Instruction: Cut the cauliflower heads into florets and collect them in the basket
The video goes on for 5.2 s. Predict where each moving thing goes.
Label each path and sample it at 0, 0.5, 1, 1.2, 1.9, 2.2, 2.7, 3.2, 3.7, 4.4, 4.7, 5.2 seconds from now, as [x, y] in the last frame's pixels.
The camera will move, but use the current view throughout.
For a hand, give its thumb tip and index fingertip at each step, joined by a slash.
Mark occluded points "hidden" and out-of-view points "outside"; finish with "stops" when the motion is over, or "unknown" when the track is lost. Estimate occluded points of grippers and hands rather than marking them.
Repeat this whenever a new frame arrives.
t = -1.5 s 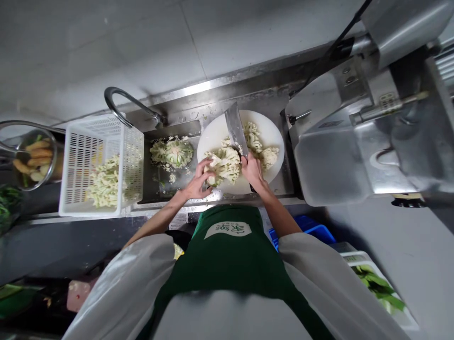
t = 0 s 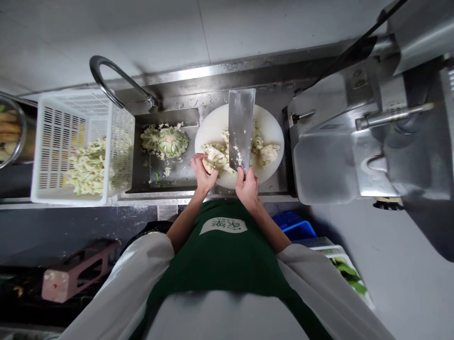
steel cleaver: [241, 130] [229, 138] [217, 129] [210, 122] [238, 134] [241, 134] [198, 115] [192, 119] [215, 108] [210, 139] [208, 157] [212, 153]
trimmed white cauliflower head: [216, 158] [213, 158] [205, 154] [206, 152] [202, 156] [204, 154] [203, 154] [200, 156] [200, 157] [199, 160] [201, 168] [211, 175]
left hand: [214, 169]/[207, 157] [215, 168]/[207, 157] [204, 156]/[195, 150] [204, 157]/[196, 151] [197, 165]/[189, 155] [203, 169]/[200, 163] [202, 156]/[191, 149] [200, 157]/[193, 149] unknown
right hand: [239, 168]/[239, 169] [230, 172]/[230, 172] [221, 160]/[222, 162] [220, 159]/[222, 159] [238, 163]/[240, 165] [240, 164]/[241, 166] [217, 146]/[220, 146] [211, 144]/[213, 143] [223, 135]/[226, 137] [228, 169]/[232, 172] [230, 181]/[232, 181] [227, 176]/[230, 176]

